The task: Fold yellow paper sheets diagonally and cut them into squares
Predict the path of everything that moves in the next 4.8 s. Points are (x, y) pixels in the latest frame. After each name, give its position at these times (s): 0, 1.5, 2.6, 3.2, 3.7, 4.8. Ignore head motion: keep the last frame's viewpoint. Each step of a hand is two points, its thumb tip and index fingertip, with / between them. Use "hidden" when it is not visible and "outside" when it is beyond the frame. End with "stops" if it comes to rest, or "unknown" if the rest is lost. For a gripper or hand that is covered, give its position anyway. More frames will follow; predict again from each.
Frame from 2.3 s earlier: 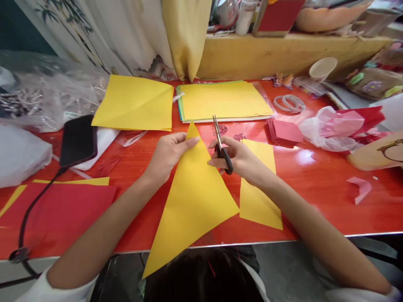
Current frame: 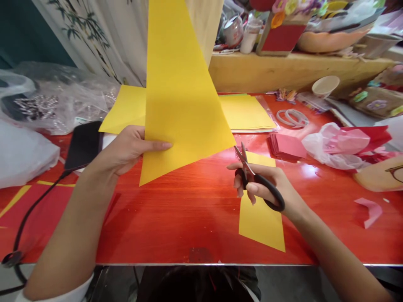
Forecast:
folded yellow paper triangle: (179, 101) (193, 106) (192, 107) (191, 107) (195, 110) (201, 119)
left hand: (173, 146)/(173, 136) (178, 151)/(181, 140) (180, 150)/(181, 141) (179, 150)/(180, 140) (181, 154)/(182, 144) (186, 159)/(190, 148)
right hand: (242, 185)/(229, 170) (246, 185)/(231, 172) (237, 181)/(234, 175) (235, 181)/(235, 175) (237, 181)/(237, 175) (239, 177)/(237, 174)

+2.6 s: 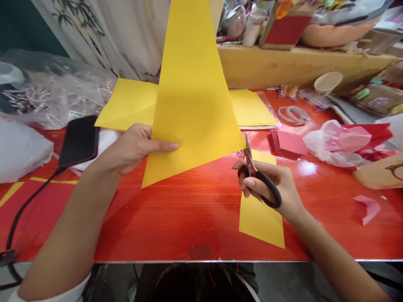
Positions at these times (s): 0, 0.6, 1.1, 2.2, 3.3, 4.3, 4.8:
folded yellow paper triangle: (193, 101) (191, 100) (196, 104) (202, 114) (207, 120) (210, 126) (212, 130)
black-handled scissors: (250, 164) (249, 164) (250, 163) (252, 163) (256, 165) (260, 166) (261, 166)
left hand: (180, 146)/(181, 137) (179, 146)/(180, 135) (181, 150)/(182, 140) (186, 155)/(190, 144) (191, 161)/(193, 153) (193, 162)/(195, 154) (194, 165)/(194, 160)
right hand: (240, 178)/(235, 172) (237, 178)/(236, 172) (238, 177)/(238, 172) (241, 174)/(239, 171) (244, 172)/(251, 184) (246, 172)/(248, 181) (245, 171)/(254, 183)

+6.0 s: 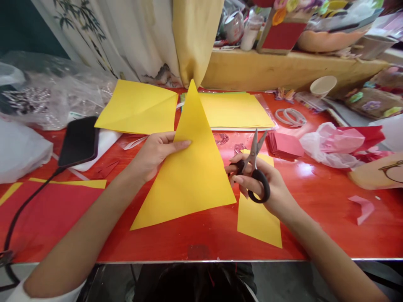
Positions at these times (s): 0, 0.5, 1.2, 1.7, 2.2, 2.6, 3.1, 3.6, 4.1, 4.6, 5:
folded yellow paper triangle: (187, 172) (185, 168) (186, 166) (184, 167) (185, 166) (186, 164) (196, 174) (199, 177) (198, 176) (199, 176) (196, 175)
black-handled scissors: (252, 162) (246, 187) (247, 185) (242, 186) (253, 176) (243, 188) (242, 183) stops
left hand: (192, 142)/(194, 139) (188, 135)/(189, 134) (186, 134)/(188, 133) (184, 130)/(187, 133) (185, 130)/(187, 132) (184, 129)/(188, 130) (194, 138)/(196, 141) stops
right hand: (233, 177)/(232, 164) (233, 208)/(236, 198) (232, 204)/(236, 197) (229, 203)/(232, 196) (239, 186)/(235, 184) (227, 204)/(244, 205) (227, 197)/(242, 198) (229, 193)/(230, 192) (231, 192)/(229, 193) (227, 194)/(234, 197) (228, 193)/(238, 195)

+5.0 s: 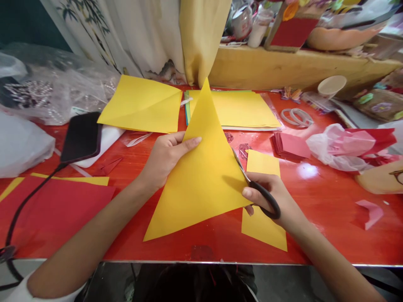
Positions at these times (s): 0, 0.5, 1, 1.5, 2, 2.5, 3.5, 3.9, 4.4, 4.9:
folded yellow paper triangle: (201, 174) (205, 178) (204, 178) (207, 181) (207, 182) (207, 182) (207, 184) (209, 186) (209, 188) (205, 191)
left hand: (203, 137)/(204, 139) (204, 140)/(205, 142) (204, 140)/(204, 142) (208, 144)/(210, 145) (208, 143)/(209, 146) (208, 145)/(210, 148) (209, 147)/(210, 151) (211, 151)/(212, 153) stops
right hand: (235, 195)/(245, 197) (234, 193)/(238, 194) (234, 193)/(240, 194) (233, 189)/(247, 194) (234, 189)/(254, 197) (234, 188)/(254, 197) (232, 188)/(241, 194) (234, 186)/(253, 195) (234, 184)/(245, 193) (231, 189)/(231, 190)

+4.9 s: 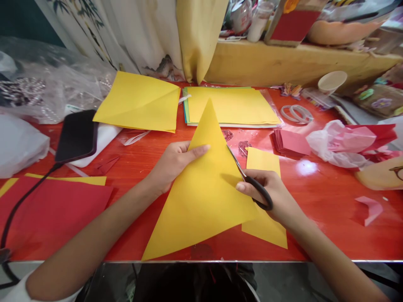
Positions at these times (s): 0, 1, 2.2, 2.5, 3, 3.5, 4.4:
folded yellow paper triangle: (204, 190) (213, 204) (215, 206) (216, 209) (210, 214) (215, 222) (213, 218)
left hand: (211, 148)/(212, 152) (216, 158)/(219, 162) (218, 163)/(222, 167) (218, 166)/(224, 167) (211, 147)/(216, 154) (215, 154)/(217, 163) (215, 153)/(211, 166)
right hand: (231, 187)/(231, 188) (235, 189)/(240, 192) (234, 187)/(246, 193) (234, 187)/(244, 193) (229, 191)/(238, 195) (230, 192)/(231, 193) (227, 187)/(241, 196)

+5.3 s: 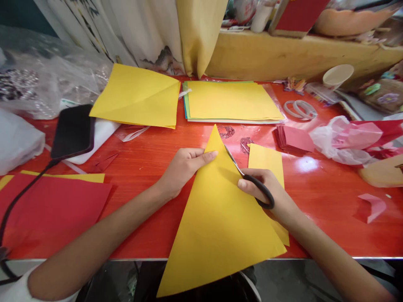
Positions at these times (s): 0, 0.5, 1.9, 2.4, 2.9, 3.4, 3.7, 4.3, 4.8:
folded yellow paper triangle: (219, 224) (220, 226) (224, 233) (217, 231) (221, 240) (226, 250) (225, 248) (213, 237) (209, 219)
black-handled scissors: (242, 174) (242, 174) (243, 174) (240, 177) (239, 176) (239, 177) (239, 176) (264, 150) (239, 153)
left hand: (221, 154)/(222, 164) (221, 155)/(224, 165) (227, 162)/(229, 172) (224, 156)/(226, 163) (226, 161)/(228, 171) (228, 165)/(230, 178) (229, 167)/(231, 178) (222, 159)/(222, 170) (208, 145)/(210, 145)
right hand: (231, 184)/(233, 190) (231, 185)/(237, 192) (231, 182)/(244, 191) (227, 187)/(235, 192) (225, 188)/(230, 190) (226, 187)/(232, 191) (227, 185)/(237, 192) (244, 155)/(248, 148) (242, 161)/(235, 162)

